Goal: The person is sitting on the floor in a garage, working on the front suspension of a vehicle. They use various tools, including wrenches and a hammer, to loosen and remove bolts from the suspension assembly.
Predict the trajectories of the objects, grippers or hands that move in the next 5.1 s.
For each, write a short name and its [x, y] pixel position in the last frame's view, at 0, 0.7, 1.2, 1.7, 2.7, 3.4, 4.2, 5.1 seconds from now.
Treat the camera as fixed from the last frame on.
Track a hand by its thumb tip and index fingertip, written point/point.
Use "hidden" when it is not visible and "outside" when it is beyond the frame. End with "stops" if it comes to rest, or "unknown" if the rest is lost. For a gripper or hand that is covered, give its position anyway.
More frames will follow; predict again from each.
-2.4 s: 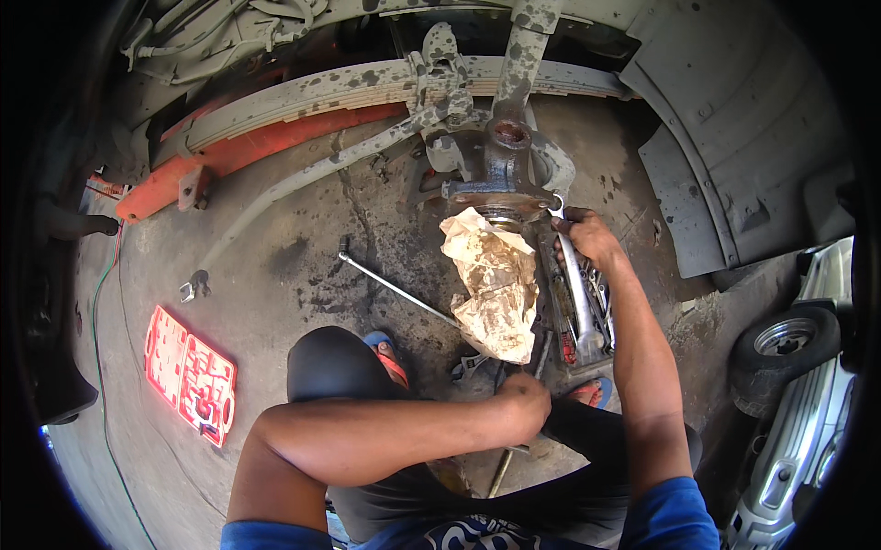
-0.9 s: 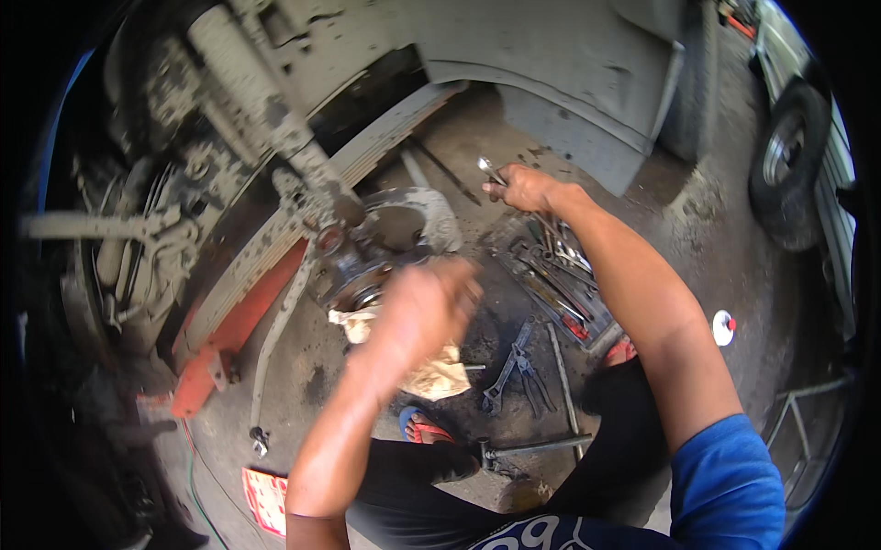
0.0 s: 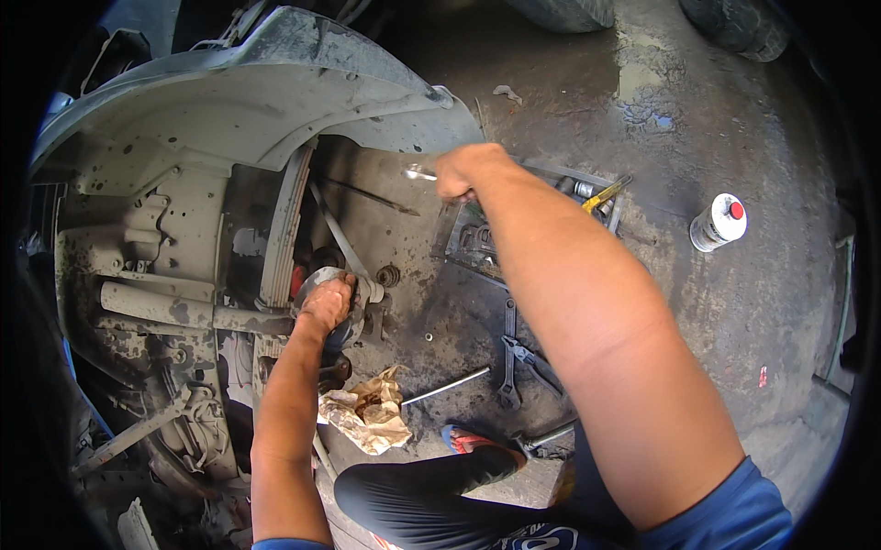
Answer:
large silver combination wrench: [471, 187] [490, 167] [385, 198] [392, 192] [466, 202] [479, 223] [467, 215] [412, 332]
left hand: [353, 286]/[345, 283] [355, 292]/[350, 281] [358, 284]/[347, 279] [350, 288]/[343, 285] [357, 292]/[352, 285] [360, 288]/[353, 280] [352, 284]/[347, 268] [354, 281]/[344, 258]
right hand: [453, 195]/[464, 199] [477, 173]/[486, 182] [327, 172]/[344, 191] [374, 200]/[384, 211] [444, 209]/[450, 210] [439, 228]/[443, 225] [425, 229]/[434, 221] [378, 309]/[380, 317]

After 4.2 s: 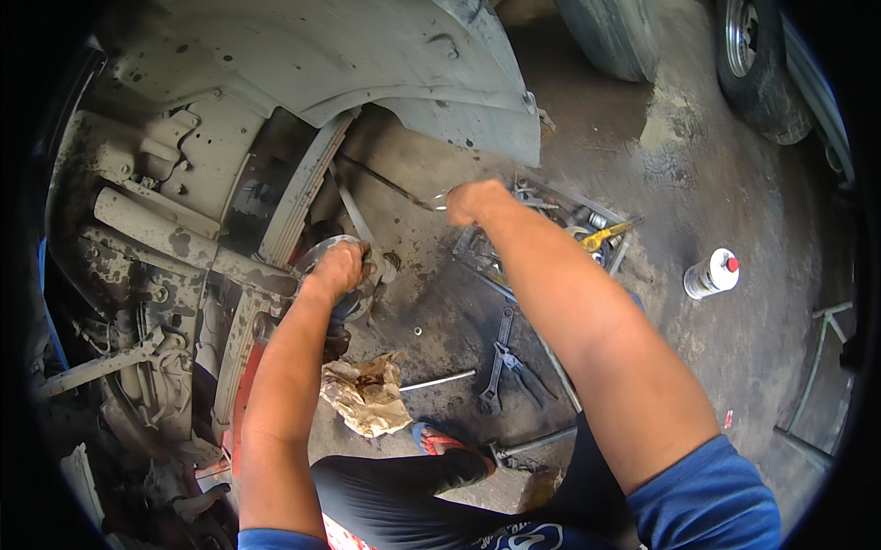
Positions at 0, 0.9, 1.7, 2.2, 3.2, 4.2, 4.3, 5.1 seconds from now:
large silver combination wrench: [496, 217] [416, 319] [430, 264] [431, 290] [437, 249] [418, 321] [418, 321] [421, 228]
right hand: [455, 221]/[461, 216] [386, 289]/[386, 298] [396, 266]/[407, 269] [395, 278]/[399, 280] [399, 268]/[399, 263] [395, 303]/[393, 300] [393, 303]/[394, 301] [392, 252]/[391, 237]

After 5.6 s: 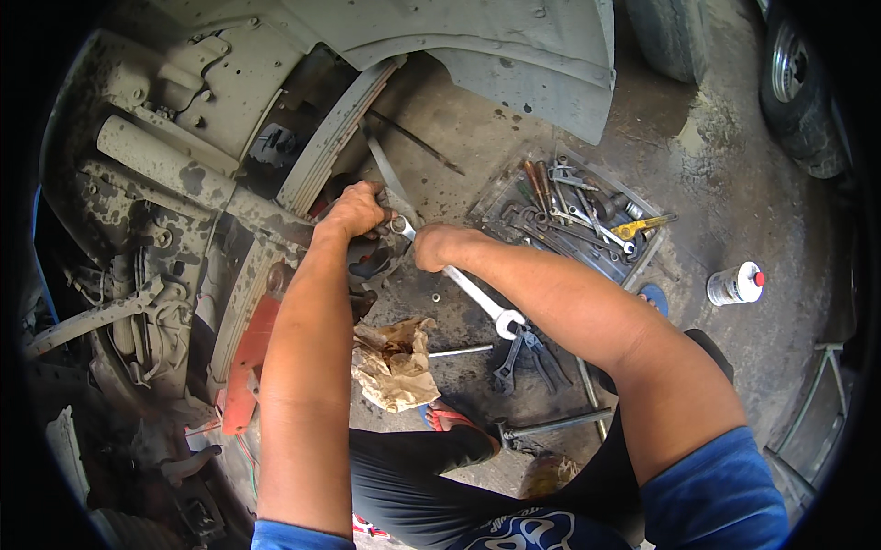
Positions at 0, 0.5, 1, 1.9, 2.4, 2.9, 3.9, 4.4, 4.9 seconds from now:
large silver combination wrench: [458, 278] [420, 293] [474, 195] [470, 199] [455, 270] [470, 212] [461, 170] [531, 179] [531, 190]
left hand: [395, 218]/[378, 192] [396, 217]/[379, 190] [395, 216]/[381, 196] [392, 215]/[382, 202] [396, 216]/[382, 197] [393, 217]/[386, 209] [386, 208]/[371, 191] [401, 211]/[388, 215] [395, 211]/[375, 217]
right hand: [433, 258]/[433, 261] [404, 264]/[404, 268] [434, 213]/[443, 206] [439, 213]/[439, 211] [419, 250]/[426, 255] [429, 221]/[434, 216] [443, 192]/[434, 195] [507, 205]/[504, 190] [513, 207]/[511, 192]

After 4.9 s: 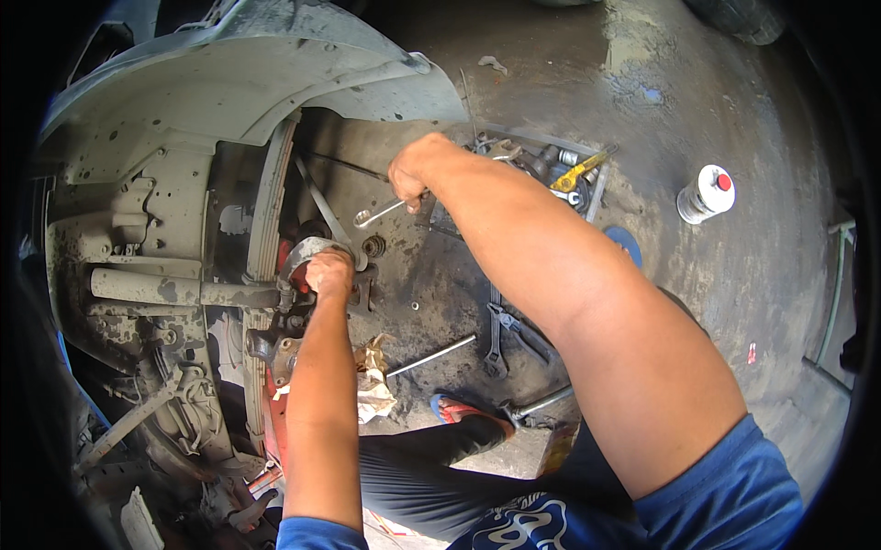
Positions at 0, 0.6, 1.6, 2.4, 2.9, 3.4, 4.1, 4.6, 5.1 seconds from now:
large silver combination wrench: [432, 188] [458, 176] hidden hidden hidden hidden hidden hidden hidden
small metal ball joint puller: hidden hidden [358, 469] [358, 469] [358, 469] [358, 469] [368, 468] [416, 464] [369, 483]
left hand: [338, 249]/[326, 259] [338, 244]/[320, 258] [443, 495]/[442, 496] [522, 476]/[525, 475] [471, 471]/[468, 470] [388, 464]/[378, 464] [377, 458]/[373, 454] [429, 474]/[420, 468] [373, 480]/[373, 482]
right hand: [417, 213]/[418, 197] [440, 205]/[441, 191] [677, 236]/[694, 244] [599, 196]/[622, 197] [642, 217]/[659, 217] [515, 165]/[544, 160] [629, 229]/[655, 227] [678, 318]/[691, 316] [660, 340]/[664, 338]

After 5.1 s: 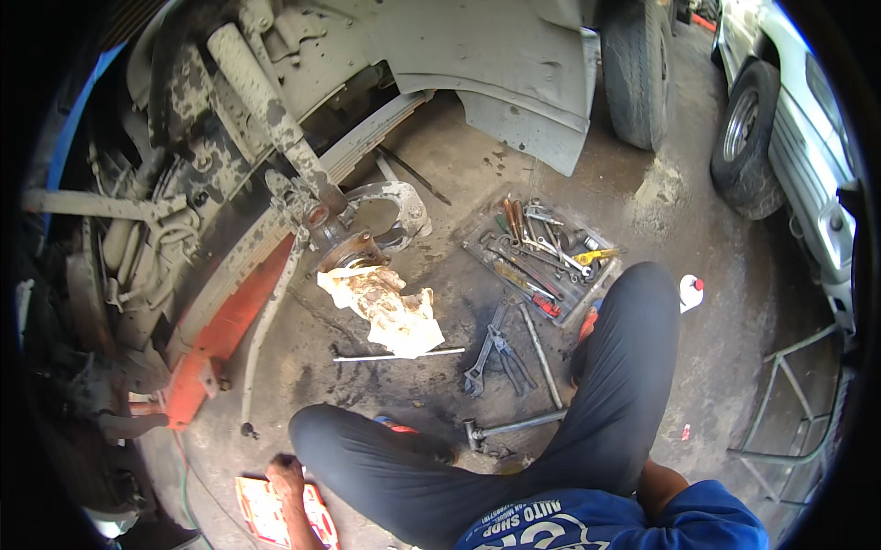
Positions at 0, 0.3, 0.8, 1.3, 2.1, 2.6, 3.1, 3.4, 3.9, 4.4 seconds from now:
small metal ball joint puller: [285, 461] [253, 369] [418, 211] [414, 204] [415, 204] [413, 206] [428, 182] [425, 191] [403, 207] [405, 207]
left hand: [291, 459]/[290, 461] [242, 373]/[238, 367] [414, 198]/[410, 198] [415, 184]/[408, 187] [421, 192]/[406, 189] [420, 200]/[407, 188] [436, 166]/[415, 162] [437, 172]/[415, 172] [407, 200]/[397, 190] [403, 201]/[394, 191]
right hand: [617, 400]/[618, 402] [638, 370]/[637, 370] [498, 215]/[496, 192] [418, 245]/[425, 213] unknown

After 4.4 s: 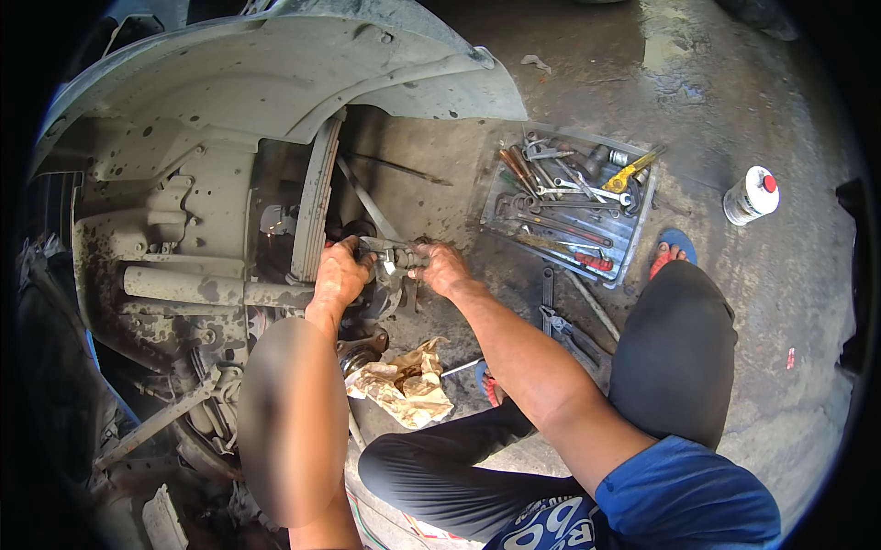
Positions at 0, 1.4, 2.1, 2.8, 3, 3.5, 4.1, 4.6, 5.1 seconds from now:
small metal ball joint puller: [381, 254] [361, 249] [354, 255] [367, 253] [375, 256] [379, 258] [376, 259] [373, 258] [302, 286]
left hand: [370, 258]/[359, 250] [347, 245]/[334, 240] [339, 261]/[330, 247] [350, 262]/[340, 241] [361, 261]/[348, 243] [364, 263]/[352, 252] [361, 264]/[344, 259] [355, 263]/[341, 255] [270, 302]/[265, 295]
right hand: [412, 275]/[413, 246] [453, 263]/[454, 259] [459, 286]/[462, 289] [460, 288]/[463, 288] [461, 290]/[464, 292] [462, 296]/[463, 294] [461, 295]/[463, 295] [465, 294]/[464, 295] [463, 287]/[469, 288]

